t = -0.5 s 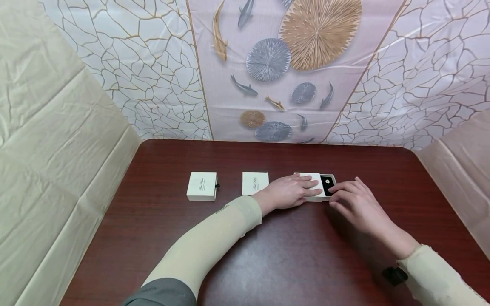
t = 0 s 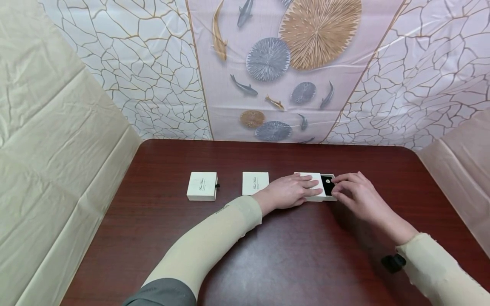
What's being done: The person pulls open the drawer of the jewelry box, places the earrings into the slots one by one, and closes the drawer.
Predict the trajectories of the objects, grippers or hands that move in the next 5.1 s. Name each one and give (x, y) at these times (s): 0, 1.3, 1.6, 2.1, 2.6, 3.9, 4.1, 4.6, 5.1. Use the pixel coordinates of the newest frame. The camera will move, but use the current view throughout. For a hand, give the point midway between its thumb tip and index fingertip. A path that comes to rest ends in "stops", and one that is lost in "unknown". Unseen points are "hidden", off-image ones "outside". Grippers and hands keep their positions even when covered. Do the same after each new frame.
right hand: (337, 194) (333, 188) (333, 188) (334, 187) (334, 188) (343, 183) (342, 185) stops

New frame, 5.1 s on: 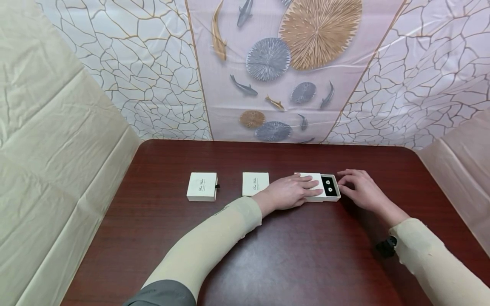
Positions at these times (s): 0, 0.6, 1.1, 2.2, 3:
right hand: (341, 187) (339, 188) (337, 187) (331, 187) (328, 186)

